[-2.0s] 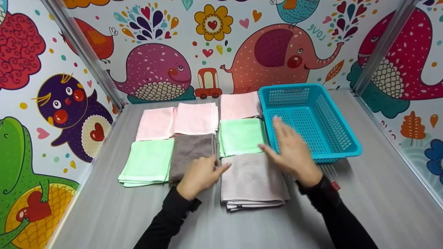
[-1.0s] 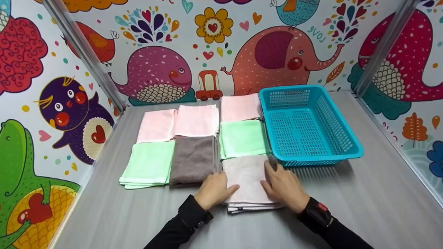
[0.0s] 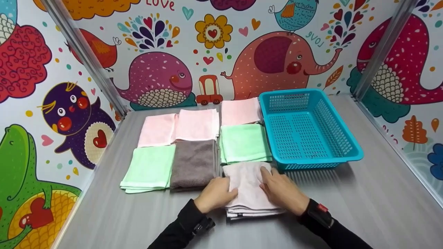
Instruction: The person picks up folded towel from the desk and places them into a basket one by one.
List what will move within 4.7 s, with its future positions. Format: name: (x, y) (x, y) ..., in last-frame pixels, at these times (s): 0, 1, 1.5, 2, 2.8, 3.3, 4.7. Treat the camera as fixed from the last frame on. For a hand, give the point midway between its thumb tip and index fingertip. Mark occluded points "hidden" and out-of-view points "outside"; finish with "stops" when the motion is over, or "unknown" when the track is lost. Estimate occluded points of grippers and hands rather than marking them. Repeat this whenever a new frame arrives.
light gray folded towel: (251, 188) (259, 148) (290, 113) (298, 97) (292, 118) (292, 122) (295, 124)
left hand: (231, 194) (237, 152) (268, 115) (281, 98) (278, 129) (279, 130) (281, 118)
right hand: (261, 179) (270, 136) (301, 103) (313, 92) (306, 116) (306, 126) (304, 113)

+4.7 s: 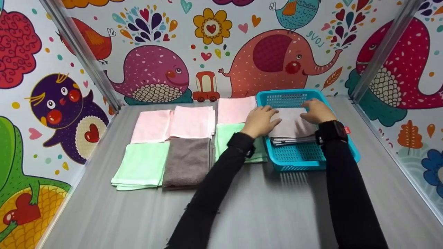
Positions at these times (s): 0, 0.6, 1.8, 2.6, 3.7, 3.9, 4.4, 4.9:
mint green folded towel: (230, 140) (230, 140) (241, 144) (242, 161) (247, 171) (246, 172) (244, 174) (245, 165)
left hand: (278, 119) (230, 146) (227, 157) (228, 178) (232, 182) (231, 183) (231, 185) (227, 178)
right hand: (301, 114) (292, 136) (288, 158) (262, 157) (268, 177) (263, 174) (257, 177) (254, 172)

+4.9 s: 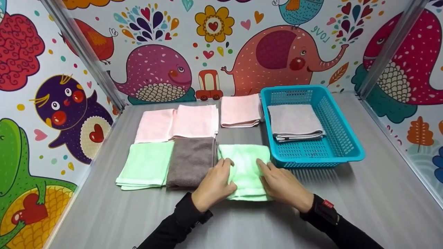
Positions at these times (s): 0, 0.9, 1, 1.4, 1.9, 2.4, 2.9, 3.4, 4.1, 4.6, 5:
mint green folded towel: (246, 172) (268, 122) (276, 115) (296, 100) (295, 111) (295, 117) stops
left hand: (231, 178) (253, 130) (261, 123) (282, 109) (283, 123) (282, 127) (280, 130) (276, 131) (276, 132) (278, 132) (283, 129)
right hand: (258, 171) (282, 123) (289, 115) (312, 99) (310, 108) (311, 123) (309, 124) (309, 132) (312, 127) stops

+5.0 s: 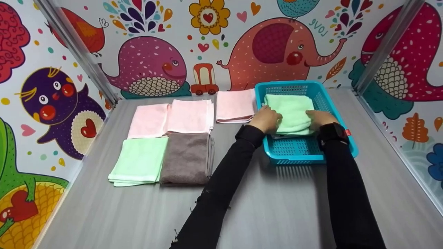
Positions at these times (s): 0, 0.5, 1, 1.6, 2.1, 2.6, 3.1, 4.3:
dark brown-gray folded towel: (186, 159) (186, 159) (186, 159) (189, 157) (189, 157) (211, 161) (227, 162) (229, 164)
left hand: (278, 125) (281, 113) (219, 119) (176, 154) (181, 154) (202, 155) (217, 157) (220, 160)
right hand: (310, 122) (312, 116) (291, 115) (263, 151) (262, 155) (262, 155) (262, 155) (239, 162)

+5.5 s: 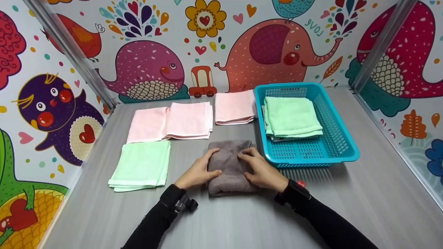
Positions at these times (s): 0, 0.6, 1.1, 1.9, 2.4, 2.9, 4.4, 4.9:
dark brown-gray folded towel: (231, 167) (226, 161) (228, 153) (255, 126) (277, 113) (294, 95) (288, 111) (289, 112)
left hand: (221, 163) (215, 157) (215, 149) (245, 131) (266, 118) (283, 100) (278, 115) (279, 119)
right hand: (240, 167) (235, 165) (239, 157) (268, 129) (290, 116) (309, 97) (300, 115) (299, 116)

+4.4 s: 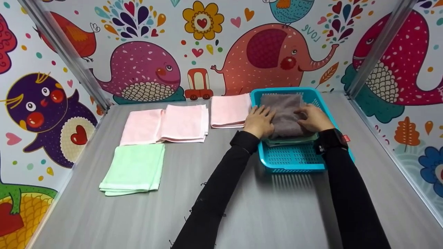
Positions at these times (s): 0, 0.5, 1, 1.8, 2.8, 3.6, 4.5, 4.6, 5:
mint green folded towel: (134, 169) (134, 169) (134, 169) (134, 169) (134, 169) (137, 169) (210, 170) (216, 170) (225, 171)
left hand: (274, 119) (275, 123) (274, 123) (270, 128) (260, 146) (123, 158) (194, 166) (200, 168) (207, 170)
right hand: (296, 120) (295, 121) (295, 122) (293, 112) (263, 167) stops

